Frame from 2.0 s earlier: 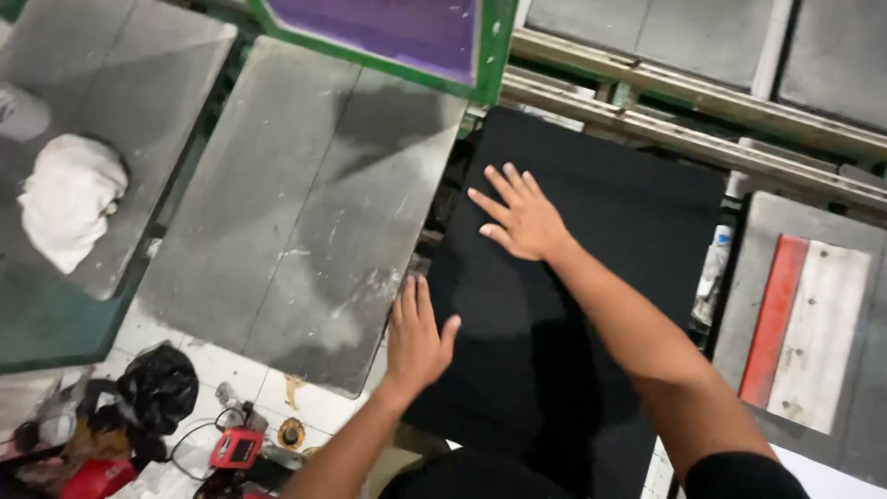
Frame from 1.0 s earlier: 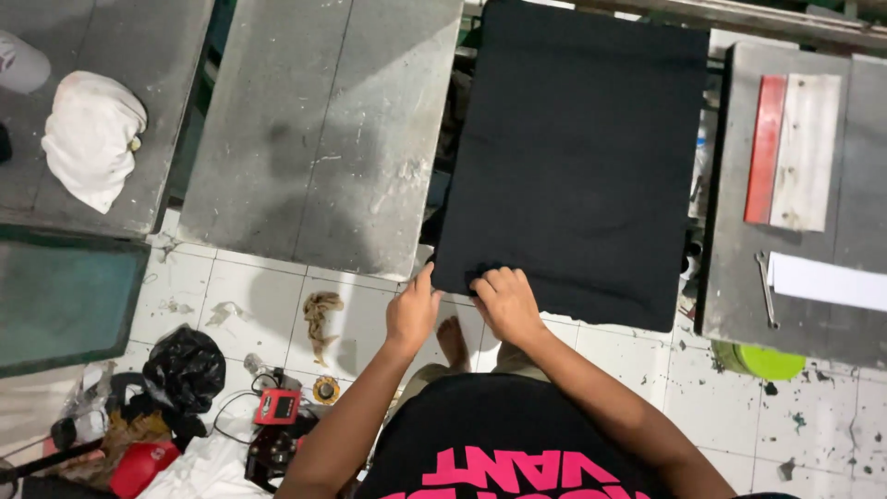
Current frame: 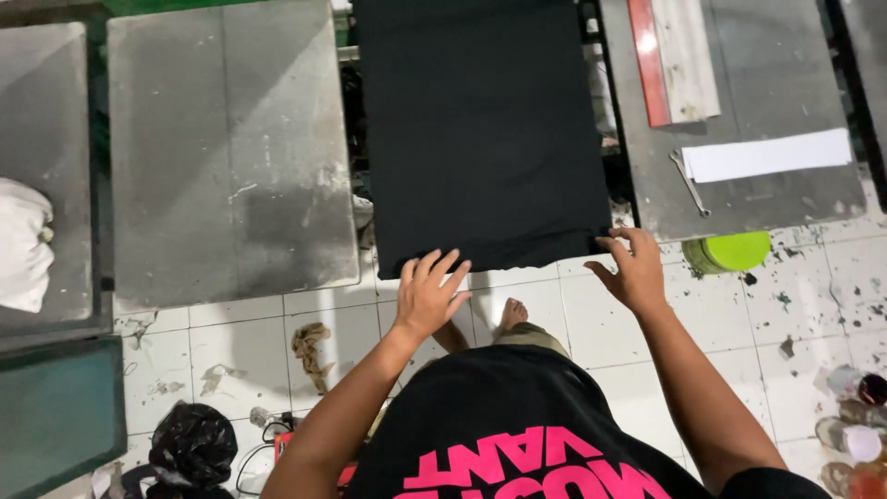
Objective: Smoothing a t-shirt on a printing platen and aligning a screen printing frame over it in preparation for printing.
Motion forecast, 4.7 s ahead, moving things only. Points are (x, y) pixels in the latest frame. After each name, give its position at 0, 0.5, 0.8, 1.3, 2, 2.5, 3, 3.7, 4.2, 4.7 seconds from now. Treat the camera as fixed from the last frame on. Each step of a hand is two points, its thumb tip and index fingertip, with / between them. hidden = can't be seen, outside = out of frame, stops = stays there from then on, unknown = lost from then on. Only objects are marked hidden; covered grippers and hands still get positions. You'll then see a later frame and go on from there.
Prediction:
left hand: (472, 290)/(468, 264) (482, 278)/(489, 270) (483, 291)/(478, 285) (388, 280)/(373, 250) (366, 279)/(368, 287) (399, 284)/(391, 281) (438, 270)/(423, 269) (442, 281)/(446, 250) (411, 274)/(420, 255) (401, 278)/(398, 278)
right hand: (592, 259)/(598, 236) (602, 259)/(604, 264) (606, 261)/(611, 255) (607, 251)/(609, 245) (613, 258)/(614, 255) (606, 255)/(618, 246) (572, 258)/(568, 263) (561, 265)/(556, 228) (557, 264)/(548, 243) (570, 256)/(557, 247)

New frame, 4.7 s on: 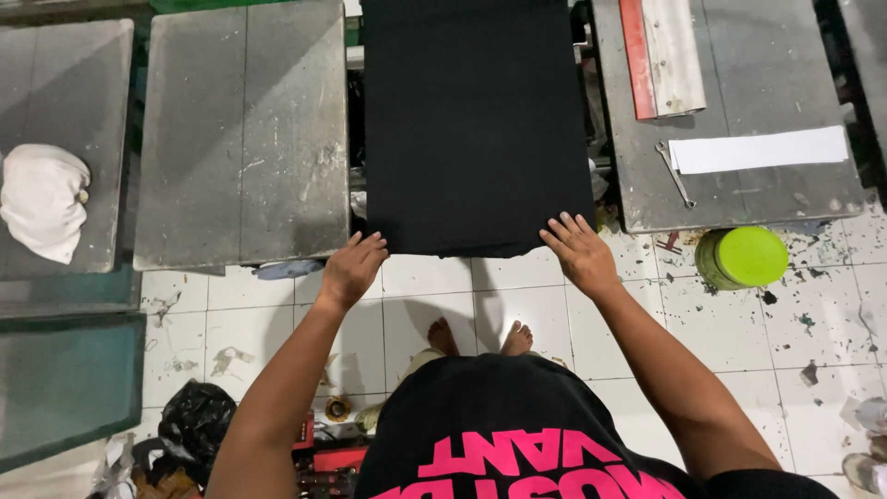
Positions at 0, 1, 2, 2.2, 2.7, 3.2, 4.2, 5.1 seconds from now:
black t-shirt: (474, 118) (470, 115) (476, 117) (475, 120) (471, 114) (474, 119) (468, 116) (467, 100)
left hand: (388, 253)/(385, 253) (422, 160)/(405, 134) (432, 28)/outside (403, 16)/outside outside outside (389, 12)/outside outside
right hand: (552, 242)/(538, 231) (541, 200)/(551, 163) (532, 21)/outside (518, 0)/outside outside outside outside outside

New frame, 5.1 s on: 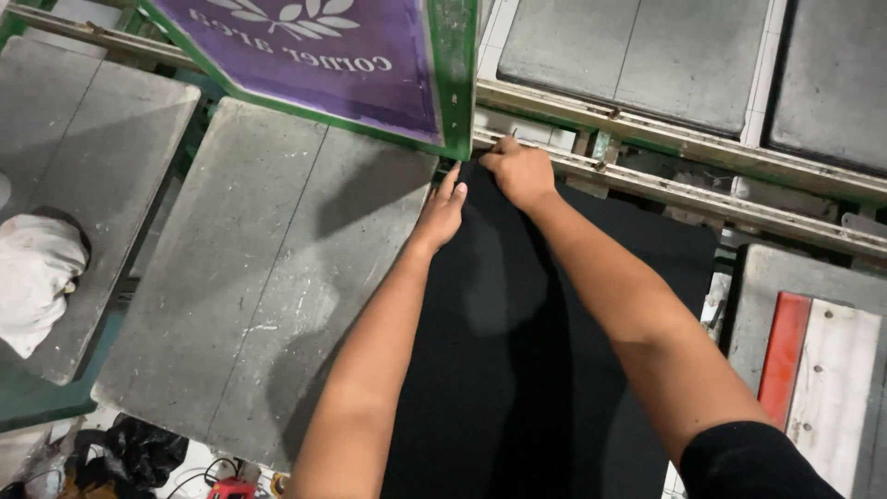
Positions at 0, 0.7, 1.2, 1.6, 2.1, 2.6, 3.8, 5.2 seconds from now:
purple printing screen with wreath design and green frame: (319, 55) (319, 55) (319, 55) (319, 55) (319, 55) outside outside outside
left hand: (462, 180)/(460, 163) (453, 174)/(452, 183) (456, 186)/(451, 179) (425, 224)/(398, 190) (175, 50)/(121, 25) outside outside (678, 153)/(633, 118)
right hand: (492, 163)/(485, 165) (488, 164)/(477, 156) (489, 176)/(477, 164) (506, 173)/(505, 149) (492, 100)/(505, 69) (481, 72)/(488, 42) (516, 70)/(509, 40) outside

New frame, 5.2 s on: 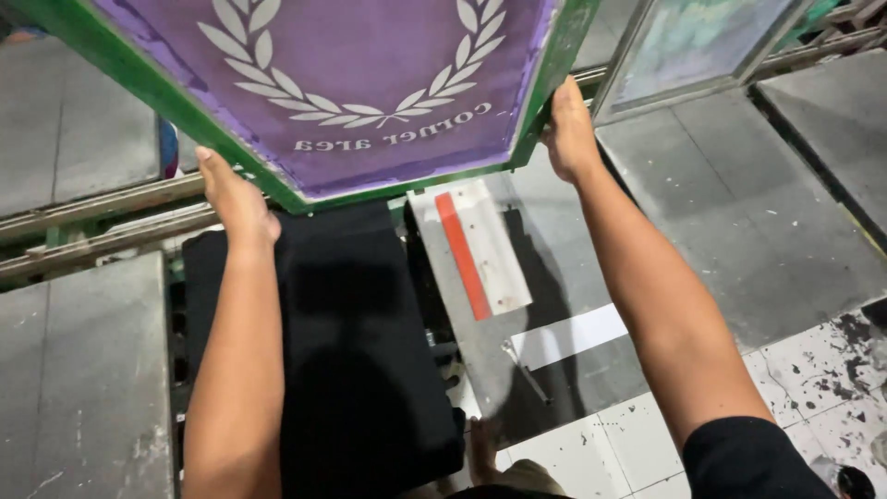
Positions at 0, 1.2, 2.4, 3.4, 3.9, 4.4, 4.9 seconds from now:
purple printing screen with wreath design and green frame: (353, 69) (478, 40) (431, 39) (437, 45) (407, 51) (427, 66) (434, 63)
left hand: (199, 154)/(200, 150) (323, 99)/(308, 94) (302, 119)/(289, 118) (353, 137)/(312, 132) (686, 21)/outside (583, 164)/(535, 129) (377, 195)/(319, 173)
right hand: (565, 84)/(539, 77) (621, 33)/(594, 24) (579, 45)/(565, 34) (585, 71)/(565, 61) (578, 77)/(576, 72) (584, 64)/(574, 56) (589, 62)/(573, 46)

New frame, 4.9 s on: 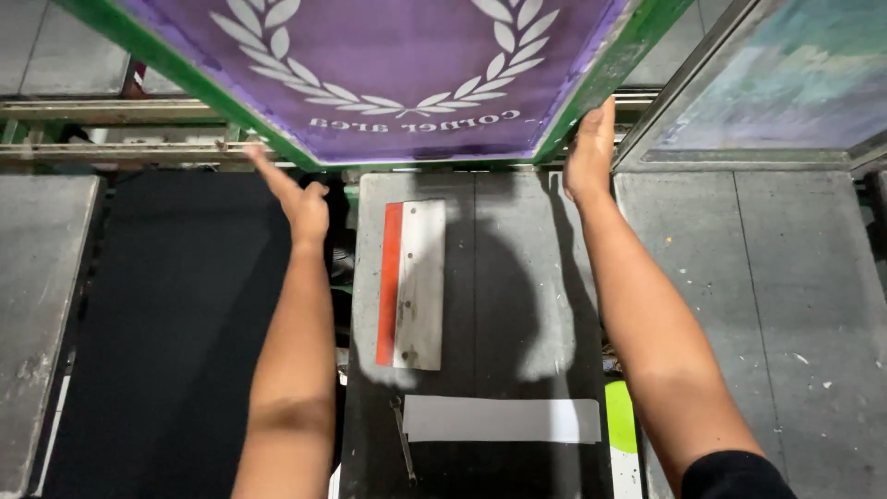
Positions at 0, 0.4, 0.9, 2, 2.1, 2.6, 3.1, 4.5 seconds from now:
purple printing screen with wreath design and green frame: (388, 55) (403, 36) (410, 40) (424, 41) (442, 36) (492, 30) (557, 30) (868, 364)
left hand: (322, 184)/(251, 146) (317, 177)/(254, 125) (329, 184)/(267, 133) (326, 188)/(267, 129) (331, 187)/(273, 123) (354, 177)/(299, 117) (331, 165)/(319, 124) (465, 311)/(474, 304)
right hand: (601, 107)/(596, 74) (615, 110)/(596, 85) (618, 106)/(606, 67) (646, 115)/(629, 85) (657, 120)/(640, 90) (715, 123)/(705, 86) (827, 164)/(828, 110) outside

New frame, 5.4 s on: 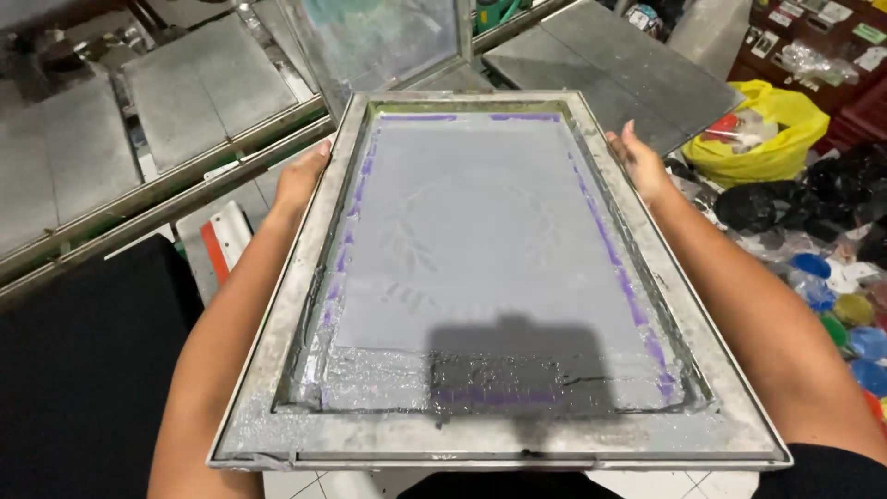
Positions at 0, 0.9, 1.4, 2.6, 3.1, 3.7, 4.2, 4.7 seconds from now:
purple printing screen with wreath design and green frame: (485, 256) (492, 234) (510, 187) (528, 175) (531, 181) (539, 173) stops
left hand: (334, 146)/(333, 147) (351, 120)/(376, 127) (402, 94)/(421, 102) (453, 98)/(460, 94) (462, 103)/(467, 99) (393, 35)/(384, 16) (336, 14)/outside (333, 7)/outside
right hand: (635, 116)/(613, 131) (651, 141)/(629, 137) (635, 115)/(625, 111) (642, 135)/(651, 123) (631, 129)/(647, 128) (496, 51)/(499, 31) outside outside

